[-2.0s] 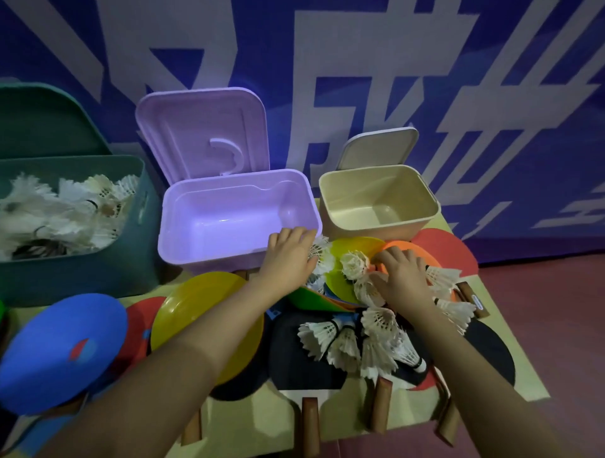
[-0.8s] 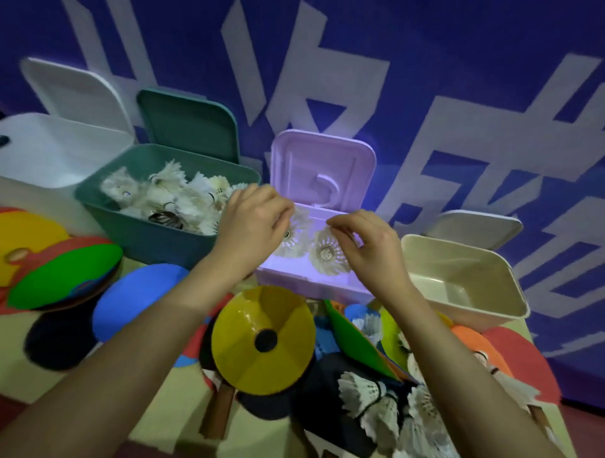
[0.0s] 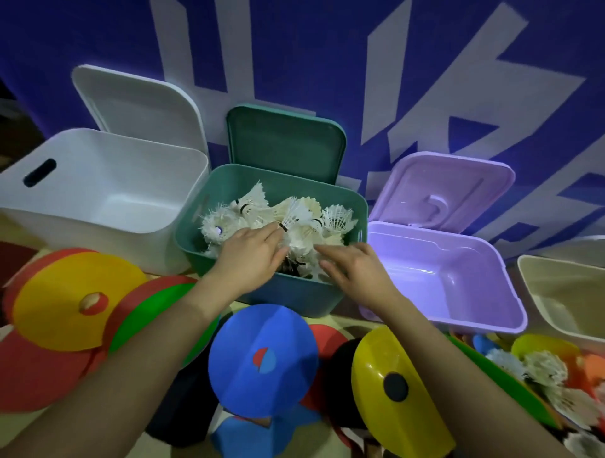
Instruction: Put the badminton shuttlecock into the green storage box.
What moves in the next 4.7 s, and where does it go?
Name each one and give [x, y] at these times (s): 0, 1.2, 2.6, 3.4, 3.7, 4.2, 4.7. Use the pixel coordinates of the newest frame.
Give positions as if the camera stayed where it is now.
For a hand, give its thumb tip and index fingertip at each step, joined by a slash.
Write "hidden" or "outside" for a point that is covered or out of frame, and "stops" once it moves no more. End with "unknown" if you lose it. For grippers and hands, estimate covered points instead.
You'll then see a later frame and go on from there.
white shuttlecock: [513, 442] [513, 442] hidden [448, 303] [324, 221] [307, 203] [321, 204]
white shuttlecock: [589, 454] [589, 454] outside [501, 308] [370, 220] [336, 216] [345, 223]
left hand: [285, 251]/[275, 244] [594, 366]/[550, 345] outside [451, 283]/[441, 278] [319, 206]/[317, 203] [300, 191]/[296, 191] [331, 184]/[330, 166]
right hand: [321, 261]/[317, 245] outside/[585, 363] outside [522, 284]/[512, 281] [394, 205]/[389, 203] [339, 223]/[336, 232] [364, 215]/[358, 203]

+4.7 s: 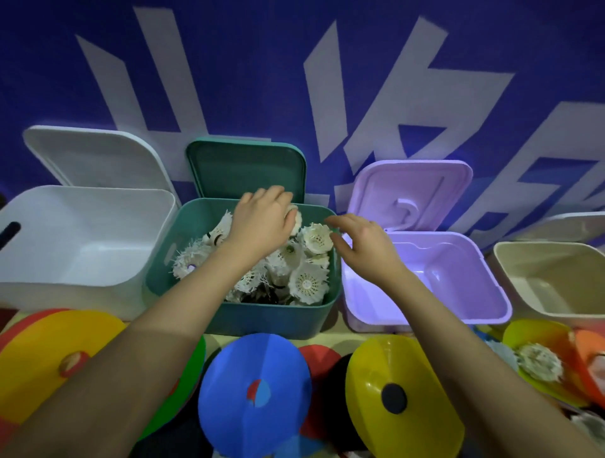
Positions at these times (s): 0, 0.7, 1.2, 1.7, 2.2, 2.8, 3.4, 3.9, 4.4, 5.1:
white shuttlecock: [547, 455] [547, 455] outside [533, 447] [537, 445] [367, 320] [225, 241] hidden hidden hidden
white shuttlecock: outside outside outside outside outside [416, 332] [260, 261] [237, 266] [237, 266] hidden
left hand: [295, 206]/[292, 189] [601, 394]/[561, 372] outside/[582, 454] outside outside/[577, 449] [390, 317]/[386, 310] [201, 229]/[205, 226] [212, 218]/[213, 207] [198, 228]/[196, 215] [448, 343]/[421, 319]
right hand: [332, 232]/[325, 221] outside/[603, 383] outside outside outside [446, 318]/[439, 315] [254, 237]/[257, 239] [238, 218]/[242, 211] [240, 225]/[236, 209] [517, 369]/[484, 344]

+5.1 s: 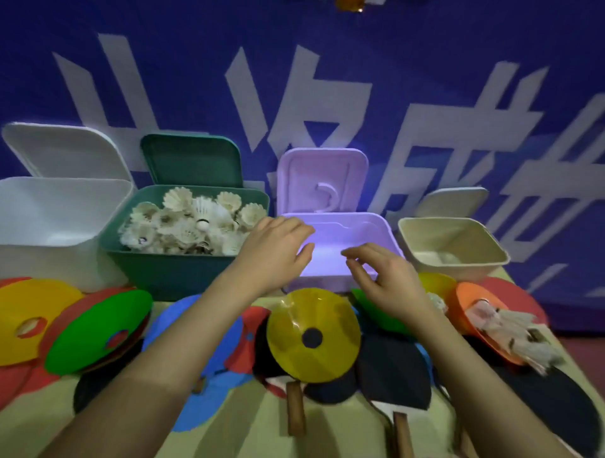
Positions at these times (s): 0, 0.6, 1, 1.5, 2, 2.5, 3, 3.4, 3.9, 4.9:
white shuttlecock: hidden [474, 370] [464, 361] [500, 313] [492, 289] [397, 258] [254, 218] [233, 246] [233, 246] hidden
white shuttlecock: [436, 303] [436, 303] [436, 303] [442, 306] [443, 276] [367, 237] [232, 212] hidden hidden hidden
left hand: [308, 248]/[302, 244] [443, 332]/[425, 324] [448, 308]/[441, 297] [450, 306]/[436, 297] [448, 278]/[444, 278] [366, 237]/[360, 242] [226, 211]/[226, 215] [212, 243]/[217, 227] [217, 244]/[213, 244] [427, 285]/[412, 285]
right hand: [349, 260]/[341, 256] [468, 345]/[468, 331] [470, 362]/[474, 356] [508, 299]/[503, 304] [497, 277]/[490, 276] [397, 240]/[392, 241] [263, 205]/[258, 206] [235, 240]/[232, 240] [248, 235]/[243, 225] [445, 291]/[444, 283]

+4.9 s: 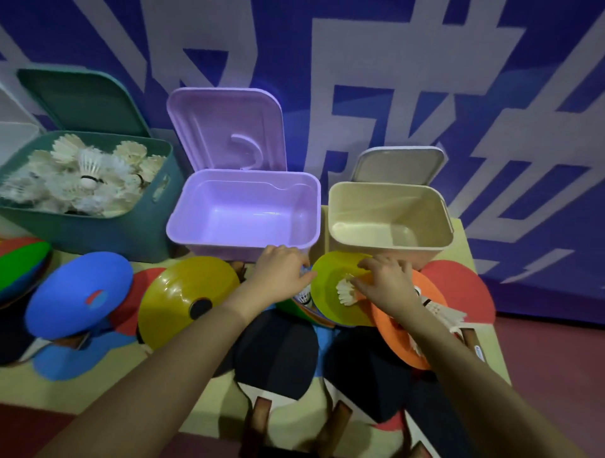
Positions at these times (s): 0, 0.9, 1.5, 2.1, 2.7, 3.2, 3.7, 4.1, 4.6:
white shuttlecock: [302, 291] [281, 233] [132, 182] [67, 192] hidden hidden hidden hidden hidden
white shuttlecock: [349, 291] [304, 252] [155, 188] [103, 197] hidden hidden hidden hidden hidden
left hand: [317, 267]/[308, 264] [275, 234]/[272, 241] [99, 170]/[110, 175] [30, 189]/[43, 179] [30, 195]/[57, 182] [34, 179]/[46, 166] [153, 219]/[169, 212] [311, 308]/[312, 294] [400, 306]/[393, 295]
right hand: [350, 275]/[358, 264] [314, 232]/[313, 233] [139, 164]/[142, 166] [74, 176]/[81, 176] [43, 208]/[66, 184] [61, 185]/[75, 168] [199, 246]/[207, 232] [355, 322]/[354, 306] [441, 317]/[456, 300]

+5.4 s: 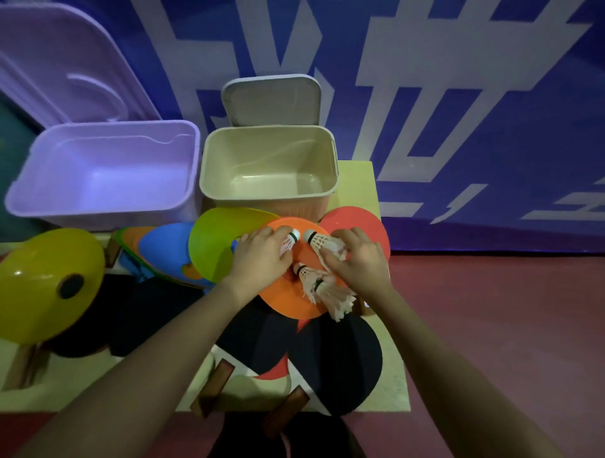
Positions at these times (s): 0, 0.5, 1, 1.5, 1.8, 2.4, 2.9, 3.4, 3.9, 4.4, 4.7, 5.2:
white shuttlecock: [288, 243] [137, 191] outside outside hidden hidden hidden hidden hidden hidden hidden hidden
white shuttlecock: [326, 245] [139, 198] outside outside hidden hidden hidden hidden hidden hidden hidden hidden
nested white shuttlecocks: [326, 290] [326, 290] [326, 290] [326, 290] [326, 290] [326, 290] [326, 290] [326, 290] [328, 287] [325, 280] [272, 256] outside
left hand: [288, 247]/[290, 224] [125, 204]/[129, 177] outside outside outside outside outside [173, 234]/[182, 225] [312, 290]/[320, 250] [319, 290]/[312, 260] [250, 272]/[247, 235] outside
right hand: [321, 246]/[331, 234] [176, 203]/[183, 180] outside outside outside outside outside [206, 226]/[212, 216] [325, 297]/[342, 267] [329, 296]/[333, 273] [271, 279]/[285, 254] outside/[15, 239]

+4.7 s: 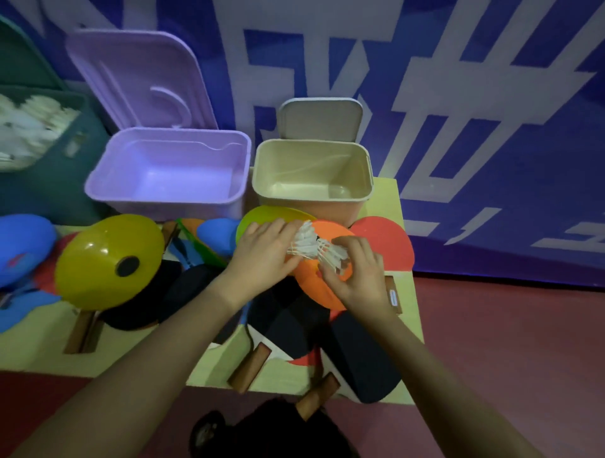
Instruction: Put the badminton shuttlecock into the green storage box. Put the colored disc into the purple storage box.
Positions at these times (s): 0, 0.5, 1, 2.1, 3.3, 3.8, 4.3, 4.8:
nested white shuttlecocks: [318, 246] [86, 215] outside outside hidden hidden hidden hidden
left hand: [301, 256]/[296, 226] [74, 229]/[67, 194] outside outside outside outside outside outside
right hand: [320, 263]/[330, 244] [105, 232]/[122, 208] outside/[2, 150] outside outside outside outside outside

